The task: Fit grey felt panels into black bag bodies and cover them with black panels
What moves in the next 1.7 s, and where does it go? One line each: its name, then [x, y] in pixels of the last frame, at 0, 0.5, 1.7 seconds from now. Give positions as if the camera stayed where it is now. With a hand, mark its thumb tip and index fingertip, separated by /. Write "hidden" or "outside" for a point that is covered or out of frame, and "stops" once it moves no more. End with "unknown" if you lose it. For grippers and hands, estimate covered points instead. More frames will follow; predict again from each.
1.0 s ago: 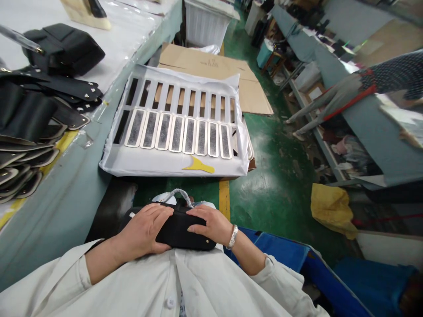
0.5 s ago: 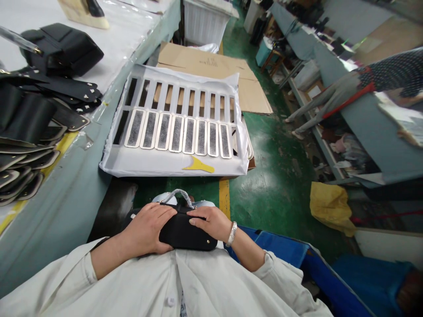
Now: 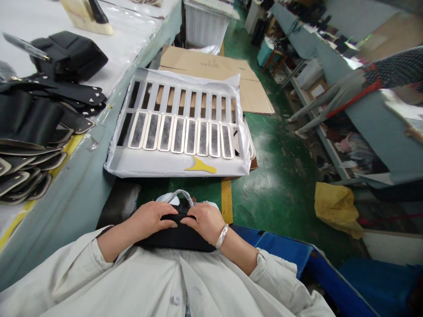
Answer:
left hand: [175, 224]/[178, 216] [168, 215]/[174, 213] [177, 243]/[181, 216]
right hand: [182, 220]/[189, 219] [196, 230]/[196, 212] [182, 250]/[194, 220]

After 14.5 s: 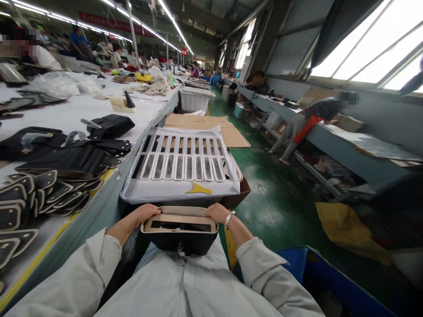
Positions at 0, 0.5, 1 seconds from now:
left hand: [163, 213]/[160, 217] [152, 221]/[152, 217] unknown
right hand: [205, 213]/[209, 221] [210, 226]/[215, 225] [213, 226]/[215, 231]

